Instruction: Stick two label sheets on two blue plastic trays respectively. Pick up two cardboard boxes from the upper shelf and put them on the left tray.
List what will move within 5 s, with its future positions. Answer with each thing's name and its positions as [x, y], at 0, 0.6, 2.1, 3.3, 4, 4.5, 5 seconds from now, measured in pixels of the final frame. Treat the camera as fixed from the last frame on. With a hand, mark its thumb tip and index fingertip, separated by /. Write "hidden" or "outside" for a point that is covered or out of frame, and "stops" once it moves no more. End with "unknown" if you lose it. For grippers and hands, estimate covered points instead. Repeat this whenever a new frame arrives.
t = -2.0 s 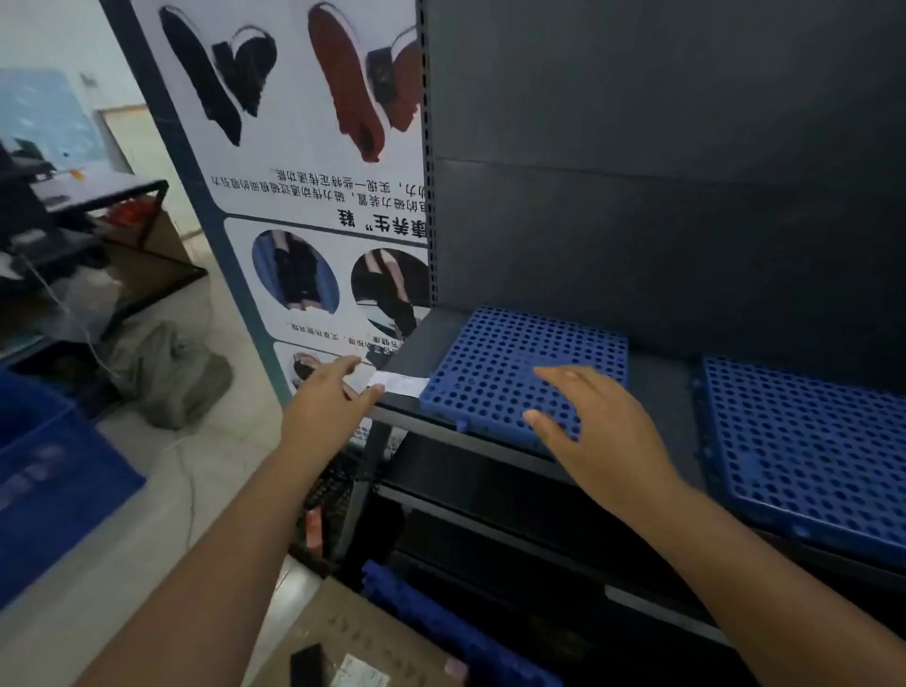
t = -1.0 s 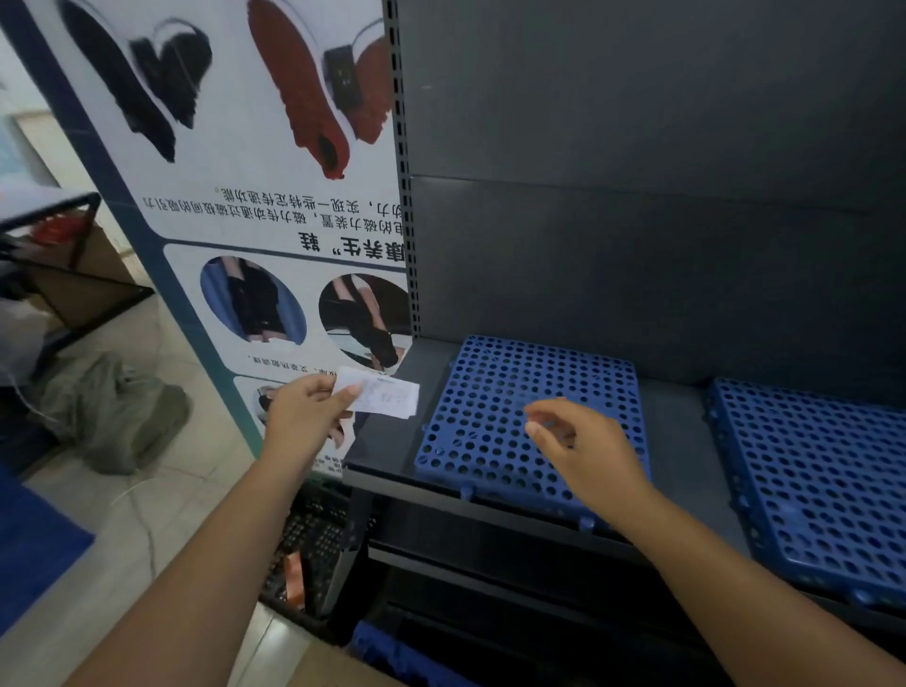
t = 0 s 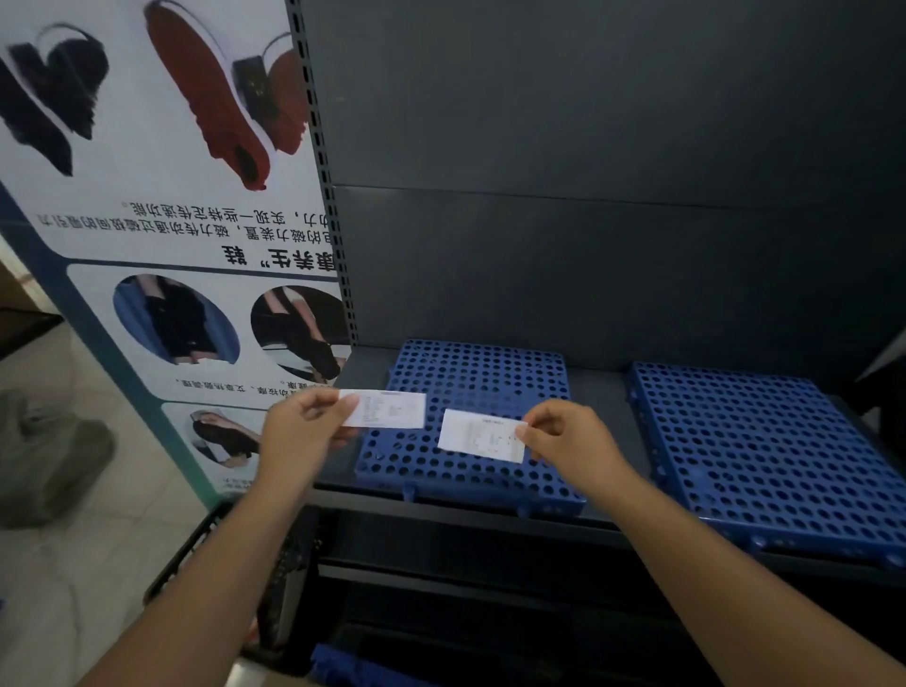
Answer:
white label sheet: [481, 435] [475, 468] stops
white label sheet: [382, 409] [358, 422] [832, 491] [807, 515] stops
left hand: [349, 398]/[349, 401] [325, 415]/[325, 415] [753, 433]/[754, 442] outside unknown
right hand: [516, 426]/[521, 433] [510, 457]/[508, 452] [870, 482]/[884, 496] outside unknown

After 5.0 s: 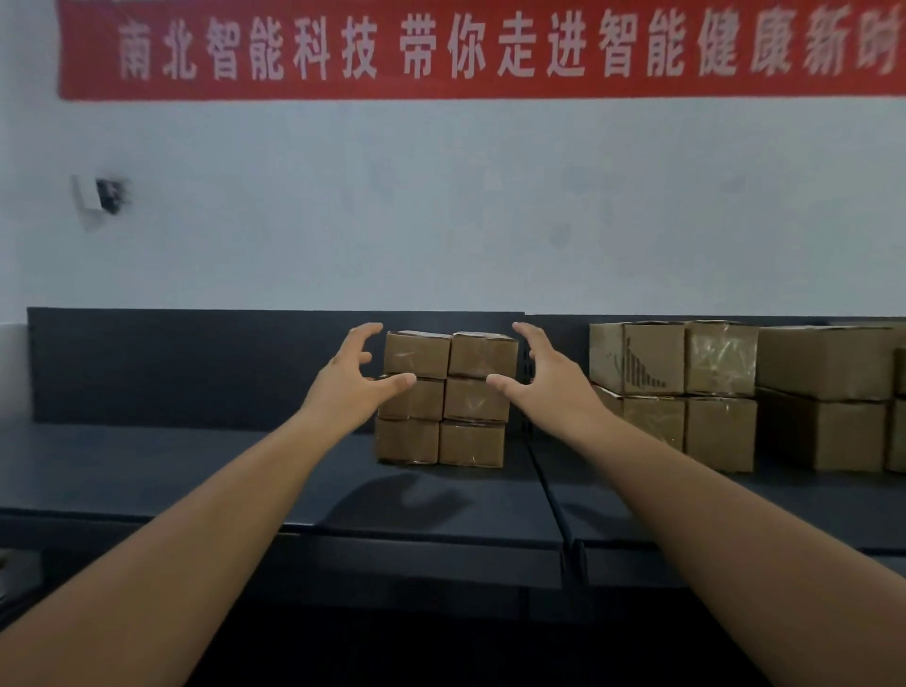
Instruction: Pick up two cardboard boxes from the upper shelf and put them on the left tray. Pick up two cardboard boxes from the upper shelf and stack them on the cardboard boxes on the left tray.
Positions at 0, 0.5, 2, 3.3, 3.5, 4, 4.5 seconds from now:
left hand: [414, 373]/[380, 320] [410, 361]/[398, 326] unknown
right hand: [488, 373]/[515, 321] [484, 358]/[493, 330] unknown

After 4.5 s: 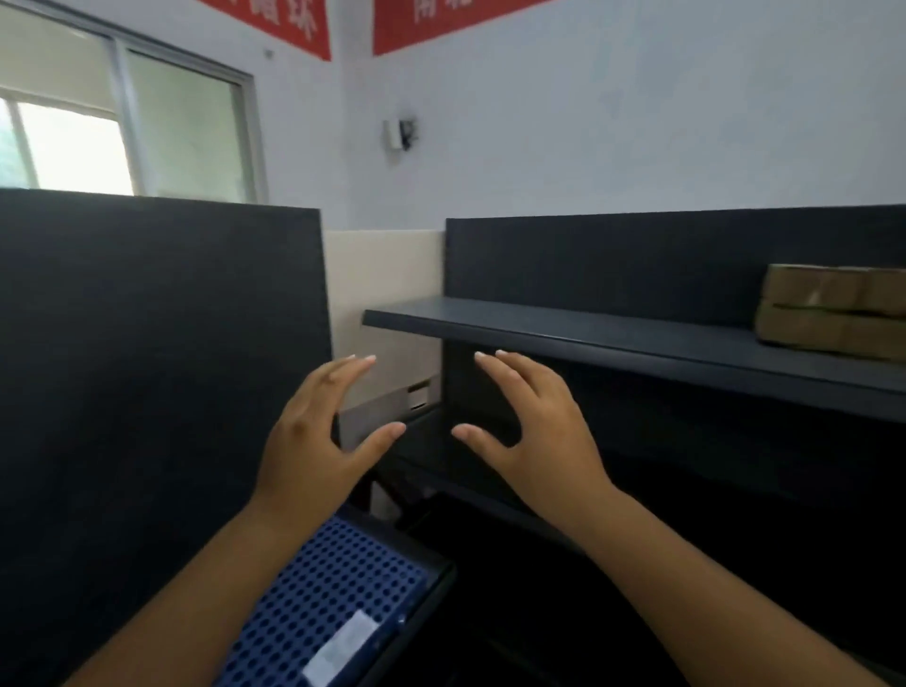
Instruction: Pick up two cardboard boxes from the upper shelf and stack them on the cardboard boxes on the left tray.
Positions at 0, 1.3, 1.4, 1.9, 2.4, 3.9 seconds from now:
small flat cardboard box: [810, 286] [821, 286] [823, 285] [777, 238] [492, 328] outside
small flat cardboard box: [883, 292] outside outside [904, 234] [634, 316] outside
left hand: [397, 429]/[374, 362] [845, 306]/[824, 261] [839, 300]/[827, 261] [796, 275]/[793, 224] [516, 392]/[501, 332] outside
right hand: [458, 427]/[479, 355] outside outside [901, 270]/outside [619, 373]/[628, 317] outside

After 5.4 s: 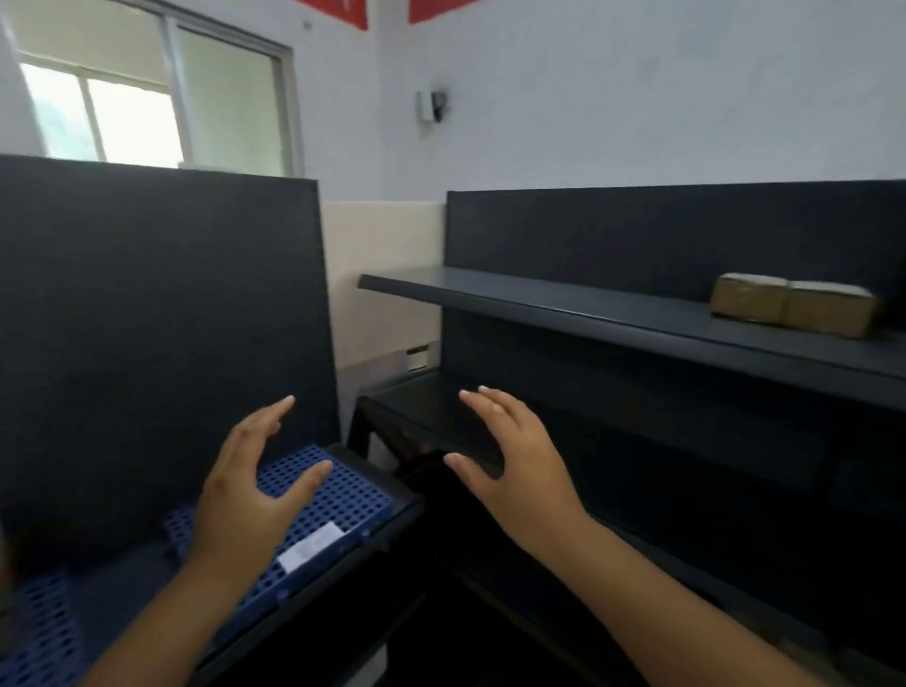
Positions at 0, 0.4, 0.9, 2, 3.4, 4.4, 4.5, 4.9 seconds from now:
small flat cardboard box: [749, 297] [749, 297] [749, 297] [786, 265] [97, 576] outside outside outside
small flat cardboard box: [830, 309] [830, 309] [830, 309] [890, 265] [421, 417] outside outside outside
left hand: [323, 468]/[294, 400] [667, 476]/[630, 378] [810, 344]/[786, 261] [786, 278]/[786, 247] outside/[55, 602] outside outside outside
right hand: [449, 457]/[463, 391] [880, 463]/outside outside [886, 289]/outside [445, 483]/[438, 406] outside outside outside

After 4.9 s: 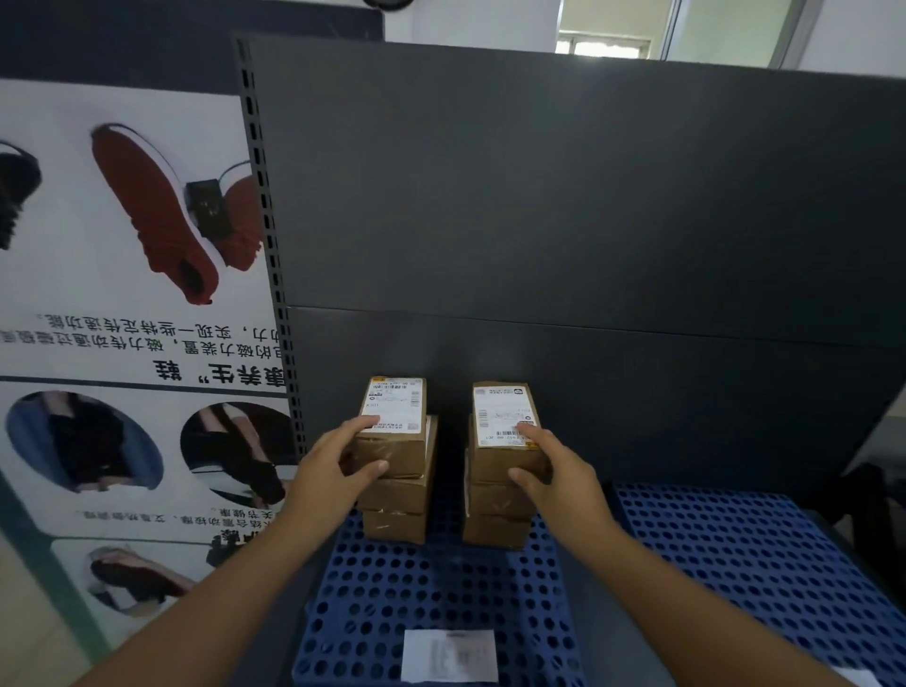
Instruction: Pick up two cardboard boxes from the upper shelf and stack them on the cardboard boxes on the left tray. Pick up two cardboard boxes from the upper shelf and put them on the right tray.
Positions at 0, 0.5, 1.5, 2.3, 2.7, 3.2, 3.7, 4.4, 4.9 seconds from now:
right hand: [516, 471]/[518, 425] [533, 467]/[549, 410] unknown

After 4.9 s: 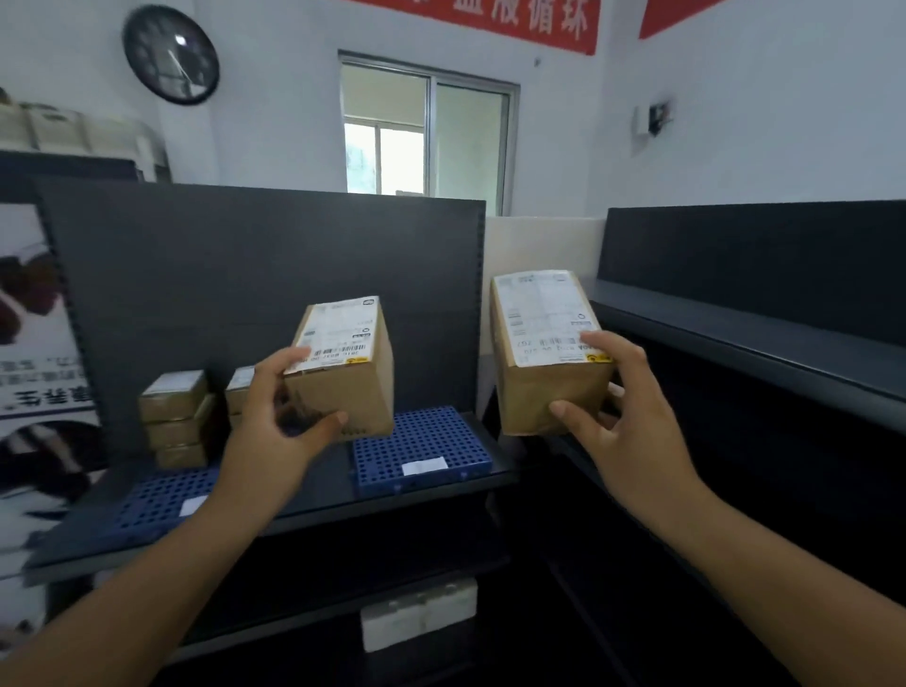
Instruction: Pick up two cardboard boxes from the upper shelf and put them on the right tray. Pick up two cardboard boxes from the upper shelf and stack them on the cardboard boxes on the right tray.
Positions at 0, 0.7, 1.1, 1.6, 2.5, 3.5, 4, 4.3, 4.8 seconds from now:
tall cardboard box with printed stripes: [344, 368] [340, 375] [380, 389] [380, 399] [386, 371] hidden hidden hidden hidden
tall taped cardboard box: [548, 351] [449, 356] [446, 379] [428, 395] [422, 371] hidden hidden hidden hidden
left hand: [345, 418]/[306, 351] [340, 405]/[325, 363] [381, 413]/[372, 380] [381, 425]/[374, 396] [409, 380]/[403, 346] outside outside outside outside
right hand: [555, 409]/[580, 342] [456, 386]/[464, 348] [450, 401]/[454, 373] [434, 416]/[435, 391] [467, 378]/[474, 354] outside unknown

